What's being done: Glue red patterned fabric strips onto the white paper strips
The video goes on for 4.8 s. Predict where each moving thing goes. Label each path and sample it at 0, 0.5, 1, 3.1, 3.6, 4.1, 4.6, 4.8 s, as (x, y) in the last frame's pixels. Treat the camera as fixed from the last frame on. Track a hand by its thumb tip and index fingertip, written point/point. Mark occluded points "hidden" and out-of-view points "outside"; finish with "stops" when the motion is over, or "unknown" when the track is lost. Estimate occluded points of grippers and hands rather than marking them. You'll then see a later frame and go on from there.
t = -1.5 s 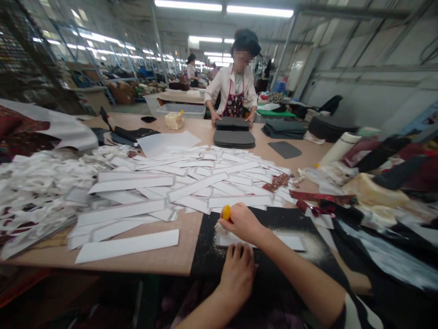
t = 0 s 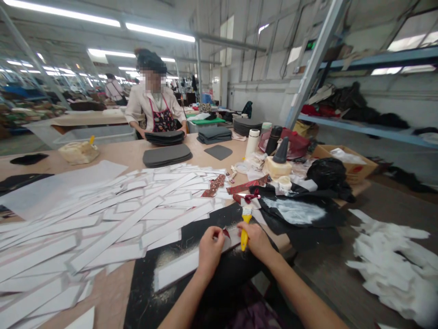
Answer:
yellow-handled glue brush: (245, 230) (236, 229) (234, 230) hidden hidden (222, 229) (248, 191) (247, 190)
long white strip with red patterned side: (192, 261) (186, 265) (107, 250) hidden hidden hidden hidden hidden
left hand: (220, 231)/(222, 233) (214, 246)/(219, 243) (86, 253)/(76, 256) unknown
right hand: (244, 231)/(238, 227) (230, 237)/(232, 230) (230, 238)/(230, 230) unknown

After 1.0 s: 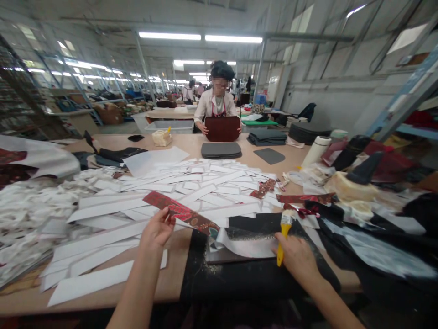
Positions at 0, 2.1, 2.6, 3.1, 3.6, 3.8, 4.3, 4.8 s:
yellow-handled glue brush: (283, 239) hidden hidden (274, 233) (305, 204) (302, 203) (324, 186) (334, 181)
long white strip with red patterned side: (181, 213) outside outside hidden hidden hidden hidden hidden
short red fabric scrap with white back: hidden hidden hidden hidden (290, 208) (290, 208) (298, 199) (304, 193)
left hand: (170, 210)/(165, 209) outside outside (119, 201)/(121, 198) (220, 213)/(221, 208) (240, 222)/(241, 218) (252, 226)/(253, 223) (294, 208)/(289, 197)

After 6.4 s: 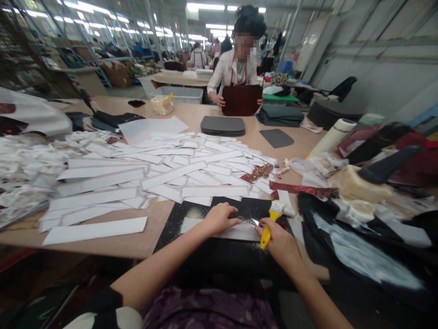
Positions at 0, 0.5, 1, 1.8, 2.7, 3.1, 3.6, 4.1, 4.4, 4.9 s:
yellow-handled glue brush: (270, 226) (257, 225) (253, 222) (269, 230) (258, 228) (241, 222) (269, 226) (272, 233) (269, 230) (266, 226)
small metal thread snips: (256, 223) (246, 227) (244, 223) (255, 223) (247, 227) (232, 221) (258, 220) (261, 228) (259, 226) (257, 224)
left hand: (239, 220)/(238, 212) (239, 220)/(239, 221) (239, 223)/(238, 226) (234, 219)/(236, 222) (224, 209)/(222, 213) (228, 213)/(224, 216) (221, 204)/(220, 207) (258, 219)/(254, 221) (254, 217)/(252, 220) (254, 217)/(253, 221)
right hand: (259, 228)/(261, 223) (248, 228)/(252, 227) (244, 227)/(248, 225) (258, 229)/(260, 226) (248, 229)/(252, 227) (234, 226)/(237, 223) (257, 225)/(260, 222) (263, 232)/(265, 229) (262, 231)/(264, 230) (259, 228)/(262, 227)

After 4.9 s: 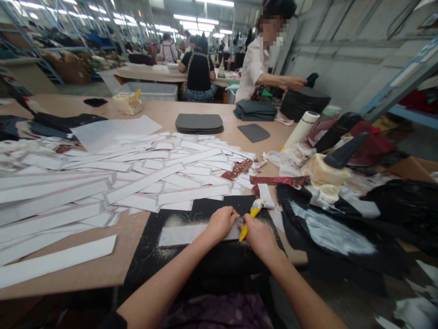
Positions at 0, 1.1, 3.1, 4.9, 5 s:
yellow-handled glue brush: (249, 222) (256, 224) (273, 168) (290, 211) (232, 216)
left hand: (237, 215)/(236, 219) (239, 212)/(237, 214) (199, 269)/(206, 253) (190, 299)/(192, 288) (180, 279)/(182, 266)
right hand: (242, 225)/(246, 223) (251, 226)/(254, 225) (274, 172)/(267, 163) (283, 212)/(280, 208) (224, 216)/(225, 214)

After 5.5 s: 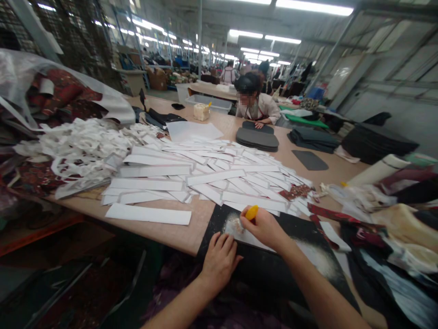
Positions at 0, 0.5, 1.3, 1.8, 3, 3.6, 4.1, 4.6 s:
yellow-handled glue brush: (248, 216) (317, 239) (256, 230) (210, 226) (188, 224) (242, 251) (331, 257) (319, 252)
long white paper strip: (149, 215) (149, 215) (149, 215) (146, 214) outside (219, 242) (279, 246) (273, 244)
left hand: (240, 254)/(239, 243) (239, 252)/(239, 245) (206, 245)/(208, 246) (181, 224)/(183, 226) outside (210, 232)/(209, 229) (234, 228)/(232, 232) (229, 229)/(227, 233)
right hand: (241, 218)/(241, 220) (312, 239)/(307, 240) (250, 234)/(247, 223) (209, 227)/(199, 220) (188, 230)/(183, 224) (224, 257)/(224, 237) (315, 258)/(314, 248) (308, 251)/(305, 242)

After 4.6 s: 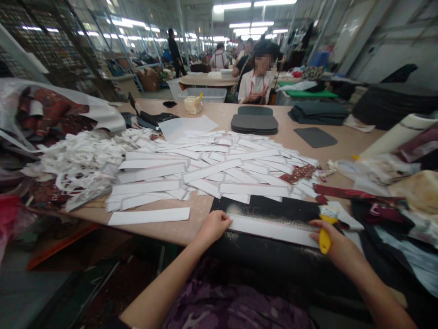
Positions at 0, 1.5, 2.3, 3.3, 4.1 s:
yellow-handled glue brush: (326, 233) (345, 236) (326, 230) (321, 243) (335, 257)
left hand: (229, 220)/(227, 224) (245, 240)/(249, 232) (284, 232)/(277, 222) (261, 211)/(264, 217) (253, 197)/(254, 202)
right hand: (313, 234)/(310, 225) (335, 228)/(327, 231) (339, 226)/(324, 222) (312, 239)/(304, 228) (320, 247)/(312, 235)

